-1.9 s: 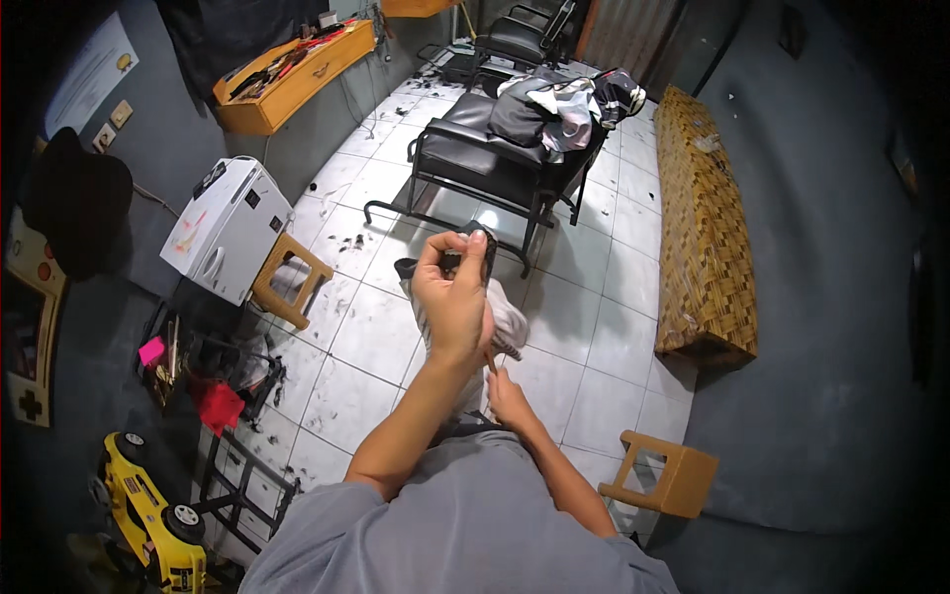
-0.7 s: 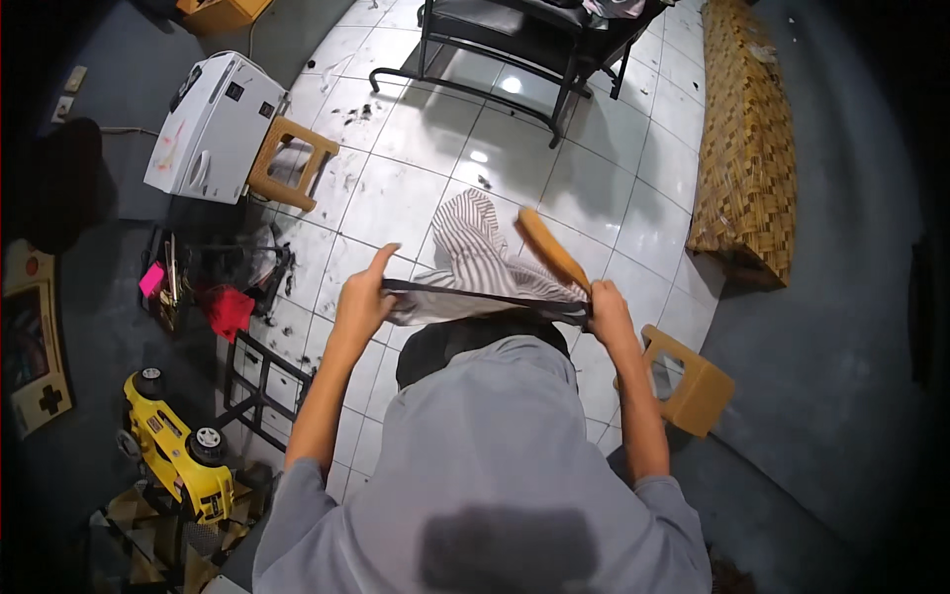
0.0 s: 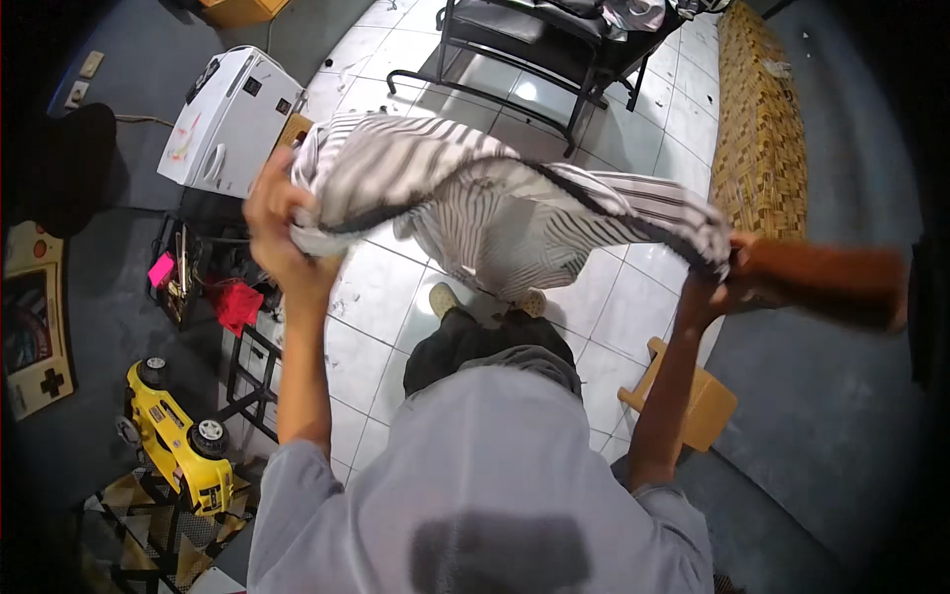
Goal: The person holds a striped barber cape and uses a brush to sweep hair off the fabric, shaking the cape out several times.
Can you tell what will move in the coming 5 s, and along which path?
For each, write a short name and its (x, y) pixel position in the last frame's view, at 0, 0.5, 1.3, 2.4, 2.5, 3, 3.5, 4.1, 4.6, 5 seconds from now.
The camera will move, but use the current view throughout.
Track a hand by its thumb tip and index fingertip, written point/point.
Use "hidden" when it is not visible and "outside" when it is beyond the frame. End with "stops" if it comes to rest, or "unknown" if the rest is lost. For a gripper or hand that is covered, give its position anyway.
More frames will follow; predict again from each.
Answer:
striped barber cape: (497, 208) (486, 243) (506, 245) (509, 228) (506, 219) (501, 256) (501, 331) (497, 337) (500, 322) (515, 261)
wooden hand brush: (816, 279) (570, 303) (672, 333) (727, 397) (611, 288) (632, 278) (599, 347) (565, 341) (571, 303) (685, 212)
left hand: (361, 195)/(313, 157) (408, 351)/(416, 337) (389, 281)/(378, 258) (370, 229)/(335, 199) (401, 285)/(410, 261) (387, 314)/(407, 296) (399, 354)/(408, 355) (419, 365)/(420, 371) (402, 311)/(402, 311) (389, 206)/(393, 200)
right hand: (714, 247)/(724, 233) (583, 360)/(578, 349) (649, 316)/(658, 299) (680, 288)/(694, 278) (620, 324)/(622, 312) (620, 346)/(615, 326) (599, 386)/(584, 378) (568, 377)/(574, 379) (592, 342)/(593, 337) (668, 253)/(667, 254)

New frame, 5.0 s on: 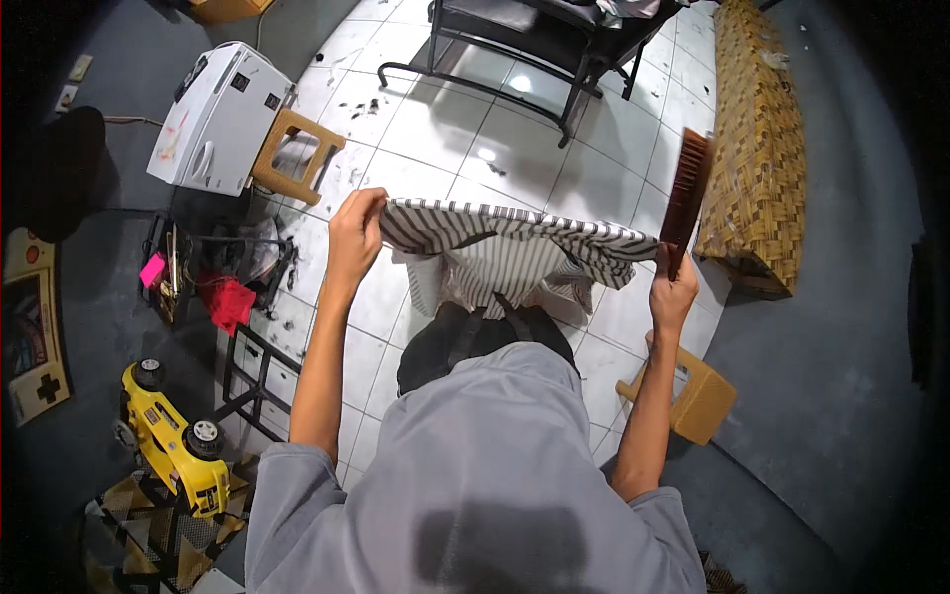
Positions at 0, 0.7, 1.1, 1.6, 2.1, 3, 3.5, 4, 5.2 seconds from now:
striped barber cape: (508, 252) (503, 243) (489, 274) (506, 294) (516, 264) (544, 247) (532, 251) (573, 217) (339, 245)
wooden hand brush: (684, 200) (669, 270) (578, 342) (699, 236) (695, 219) (496, 214) (576, 174) (537, 285) (537, 190)
left hand: (376, 198)/(380, 192) (364, 255)/(370, 243) (395, 377)/(395, 365) (389, 242)/(383, 235) (383, 221)/(373, 228) (511, 265)/(519, 266) (520, 232)/(520, 242) (439, 102)/(450, 60) (313, 137)/(318, 132)
right hand: (667, 243)/(666, 244) (656, 296)/(656, 283) (586, 392)/(590, 380) (642, 286)/(645, 278) (654, 257)/(652, 270) (531, 293)/(519, 263) (587, 265)/(577, 234) (548, 298)/(556, 300) (542, 236)/(522, 256)

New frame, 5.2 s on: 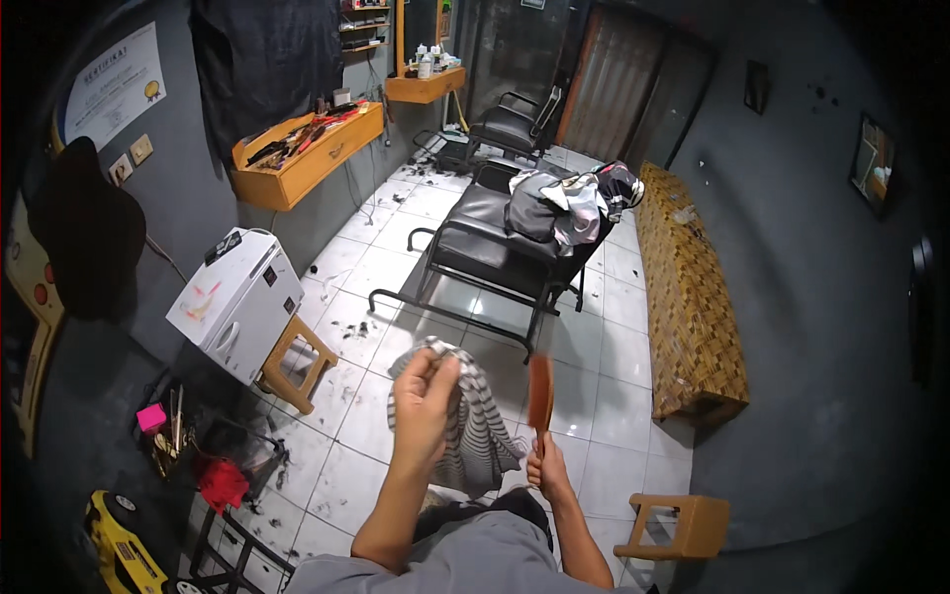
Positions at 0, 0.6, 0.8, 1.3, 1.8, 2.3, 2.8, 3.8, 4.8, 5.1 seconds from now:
striped barber cape: (472, 428) (465, 416) (512, 418) (605, 382) (635, 390) (675, 383) (666, 369) (667, 394) (639, 411) (644, 419)
wooden hand brush: (540, 398) (506, 466) (508, 406) (545, 418) (612, 360) (593, 469) (664, 346) (615, 352) (660, 319) (657, 318)
left hand: (456, 358)/(459, 355) (424, 360)/(428, 339) (497, 360)/(503, 356) (583, 344)/(589, 337) (609, 340)/(613, 327) (669, 333)/(668, 332) (654, 325)/(660, 325) (669, 317)/(660, 304) (664, 363)/(661, 354) (643, 376)/(639, 366)
right hand: (549, 430)/(534, 448) (508, 470)/(518, 477) (526, 426)/(520, 443) (561, 438)/(557, 442) (625, 400)/(613, 414) (591, 467)/(592, 471) (661, 389)/(648, 401) (630, 401)/(611, 407) (633, 382)/(636, 365) (638, 366)/(637, 368)

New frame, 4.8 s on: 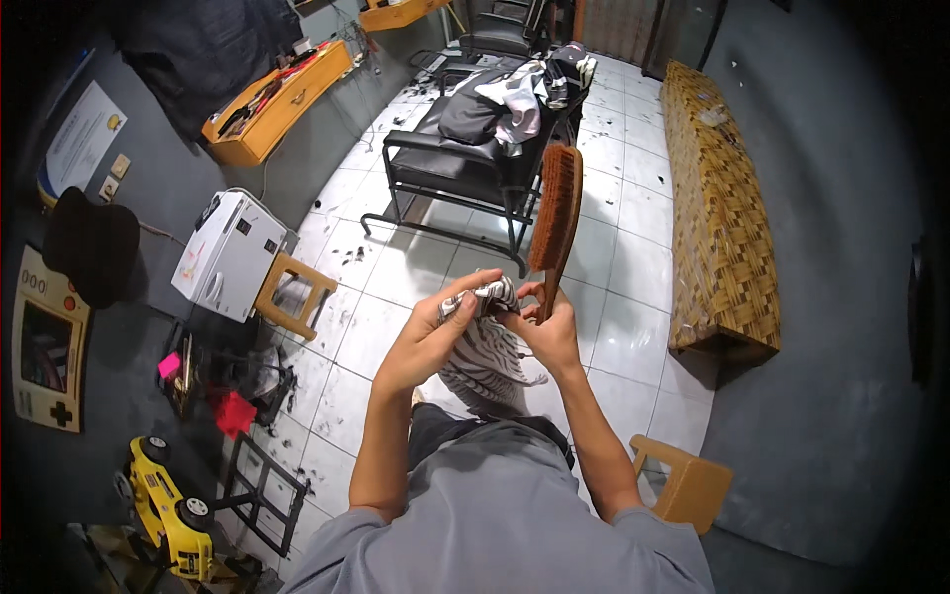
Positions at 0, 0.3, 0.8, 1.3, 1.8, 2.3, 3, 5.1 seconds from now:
striped barber cape: (484, 353) (462, 367) (456, 362) (499, 329) (487, 319) (484, 375) (498, 319) (463, 298)
wooden hand brush: (557, 223) (563, 223) (536, 230) (616, 195) (550, 393) (494, 311) (570, 267) (529, 389)
left hand: (476, 292)/(500, 276) (458, 308)/(467, 293) (449, 324)/(450, 303) (480, 317)/(484, 318) (439, 239)/(455, 239) (470, 260)/(489, 268) (484, 269)/(512, 291) (415, 253)/(466, 262)
right hand: (506, 310)/(522, 287) (531, 288)/(535, 290) (522, 306)/(527, 295) (604, 279)/(579, 294) (556, 399)/(559, 401) (530, 347)/(531, 347) (555, 327)/(532, 348) (529, 389)/(526, 383)

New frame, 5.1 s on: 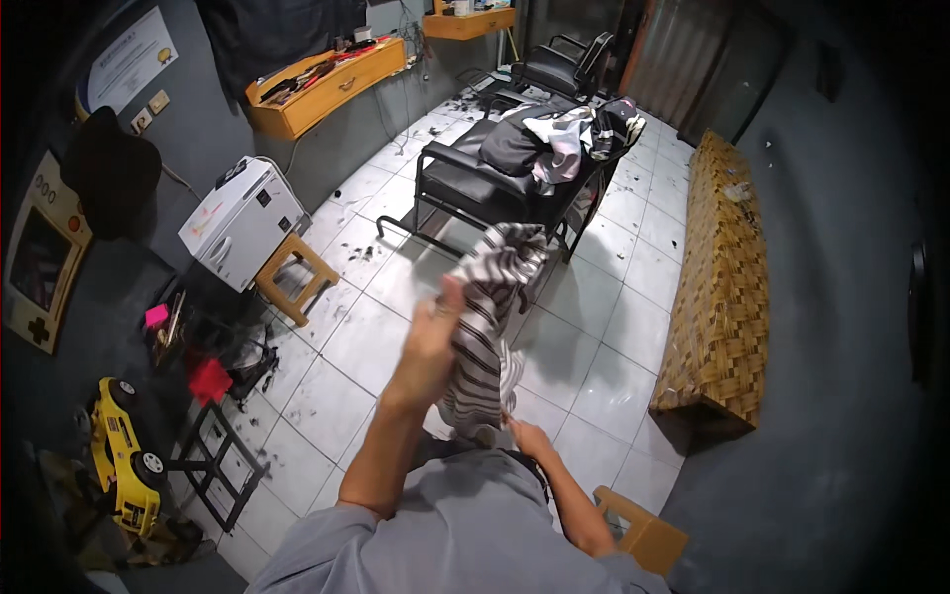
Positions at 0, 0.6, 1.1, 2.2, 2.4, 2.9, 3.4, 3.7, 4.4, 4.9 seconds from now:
striped barber cape: (484, 330) (491, 340) (433, 307) (457, 363) (485, 364) (418, 323) (454, 340) (427, 345) (458, 339) (469, 351)
wooden hand brush: (509, 422) (525, 306) (534, 440) (532, 361) (532, 311) (521, 449) (475, 313) (508, 432) (480, 385) (527, 358)
left hand: (448, 277)/(491, 295) (456, 267)/(504, 289) (312, 240)/(368, 223) (441, 276)/(441, 265) (476, 290)/(479, 287) (371, 254)/(388, 239) (440, 278)/(445, 280) (358, 253)/(342, 242) (451, 285)/(459, 258) (456, 284)/(470, 252)
right hand: (510, 423)/(507, 415) (528, 364)/(500, 384) (540, 447)/(542, 453) (546, 394)/(539, 411) (533, 368)/(518, 391) (529, 446)/(535, 456) (484, 378)/(468, 391) (517, 441)/(521, 444) (488, 385)/(480, 392) (544, 390)/(537, 412)

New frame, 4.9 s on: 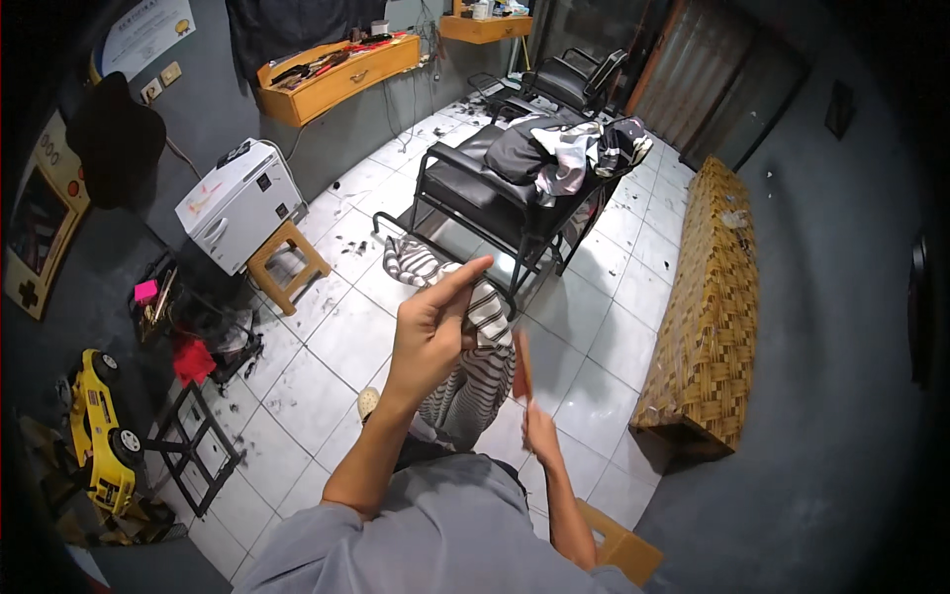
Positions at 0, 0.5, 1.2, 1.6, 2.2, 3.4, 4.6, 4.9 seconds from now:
striped barber cape: (475, 356) (476, 345) (516, 349) (499, 367) (495, 336) (470, 348) (502, 399) (541, 410)
wooden hand brush: (521, 368) (516, 370) (507, 373) (535, 440) (492, 392) (522, 428) (639, 318) (612, 311)
left hand: (470, 288)/(487, 257) (444, 278)/(453, 235) (503, 319)/(534, 273) (476, 284)/(487, 241) (478, 286)/(486, 245) (452, 296)/(456, 270) (431, 374)/(433, 359) (513, 383)/(507, 389)
right hand: (535, 401)/(526, 423) (496, 435)/(499, 439) (515, 396)/(500, 404) (534, 436)/(536, 448) (504, 414)/(505, 421) (523, 440)/(527, 452) (576, 380)/(579, 382) (596, 363)/(600, 367)

